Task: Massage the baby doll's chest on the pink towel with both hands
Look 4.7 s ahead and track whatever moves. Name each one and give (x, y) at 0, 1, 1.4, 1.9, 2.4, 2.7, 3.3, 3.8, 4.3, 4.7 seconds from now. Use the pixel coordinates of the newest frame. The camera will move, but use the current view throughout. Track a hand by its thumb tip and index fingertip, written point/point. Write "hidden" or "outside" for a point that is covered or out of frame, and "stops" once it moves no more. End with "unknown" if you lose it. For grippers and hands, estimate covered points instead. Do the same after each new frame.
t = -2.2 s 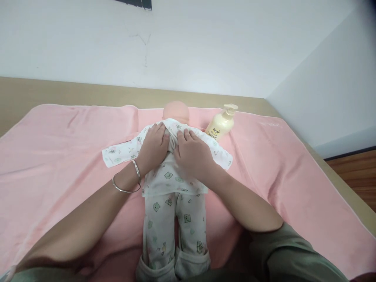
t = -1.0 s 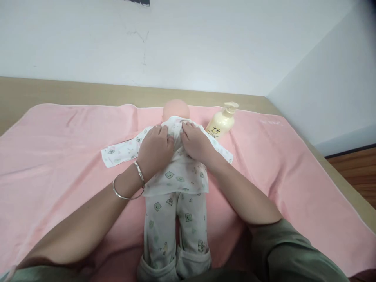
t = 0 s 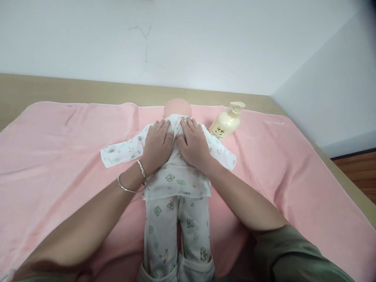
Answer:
left hand: (169, 132)/(170, 123) (164, 132)/(170, 127) (175, 139)/(176, 128) (166, 129)/(170, 134) (176, 139)/(178, 130) (171, 139)/(178, 137) (178, 144)/(178, 128) (171, 130)/(176, 130) (179, 141)/(179, 128) (168, 128)/(171, 132)
right hand: (180, 135)/(181, 121) (171, 148)/(173, 130) (181, 133)/(181, 120) (174, 147)/(174, 131) (183, 133)/(186, 121) (177, 143)/(181, 126) (183, 134)/(187, 121) (174, 146)/(175, 130) (182, 133)/(186, 121) (174, 152)/(175, 132)

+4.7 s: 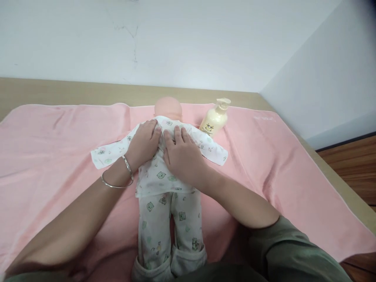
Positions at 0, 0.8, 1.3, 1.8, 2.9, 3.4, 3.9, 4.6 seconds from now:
left hand: (158, 127)/(163, 131) (159, 132)/(162, 122) (159, 133)/(164, 126) (159, 133)/(164, 125) (175, 112)/(178, 104) (200, 73)/(209, 82) (182, 92)/(206, 99) (134, 79)/(191, 94)
right hand: (165, 149)/(166, 131) (174, 132)/(170, 119) (171, 137)/(163, 117) (168, 141)/(162, 127) (193, 123)/(178, 121) (208, 97)/(205, 85) (203, 97)/(202, 101) (194, 98)/(196, 72)

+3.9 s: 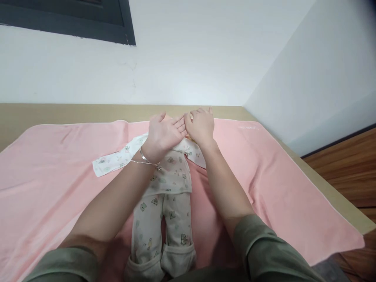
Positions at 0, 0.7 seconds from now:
left hand: (168, 111)/(189, 115) (131, 107)/(172, 113)
right hand: (187, 113)/(188, 116) (175, 116)/(177, 97)

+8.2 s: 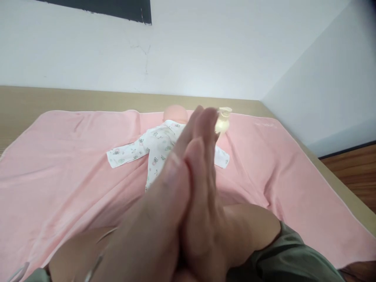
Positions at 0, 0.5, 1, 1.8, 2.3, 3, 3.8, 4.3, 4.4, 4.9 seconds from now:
baby doll in white patterned pajamas: (166, 164) (166, 164) (166, 164) (176, 172) stops

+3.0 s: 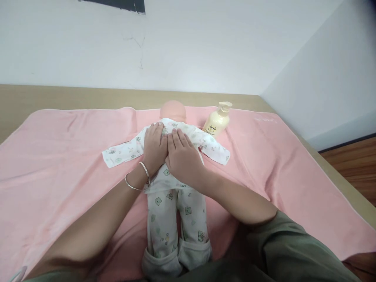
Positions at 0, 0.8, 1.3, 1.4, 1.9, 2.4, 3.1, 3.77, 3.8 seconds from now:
left hand: (163, 135)/(165, 126) (165, 134)/(166, 126) (164, 133)/(166, 126) (165, 133)/(165, 126) (166, 133)/(166, 126) (168, 138)/(174, 137) (170, 137)/(174, 131) stops
right hand: (168, 150)/(168, 133) (173, 137)/(171, 124) (169, 147)/(168, 131) (172, 141)/(171, 127) (173, 141)/(170, 128) (175, 141)/(176, 127) (177, 139)/(178, 126) (179, 133)/(182, 122) (178, 135)/(181, 123)

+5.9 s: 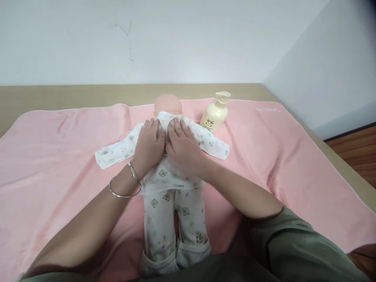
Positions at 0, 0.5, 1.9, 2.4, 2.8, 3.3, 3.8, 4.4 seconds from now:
left hand: (161, 131)/(163, 126) (157, 129)/(164, 130) (171, 139)/(171, 127) unknown
right hand: (168, 140)/(168, 124) (163, 149)/(163, 130) (176, 129)/(172, 122) (167, 142)/(165, 125) (171, 133)/(172, 118) (168, 141)/(167, 125) (166, 143)/(166, 126) (169, 139)/(169, 123)

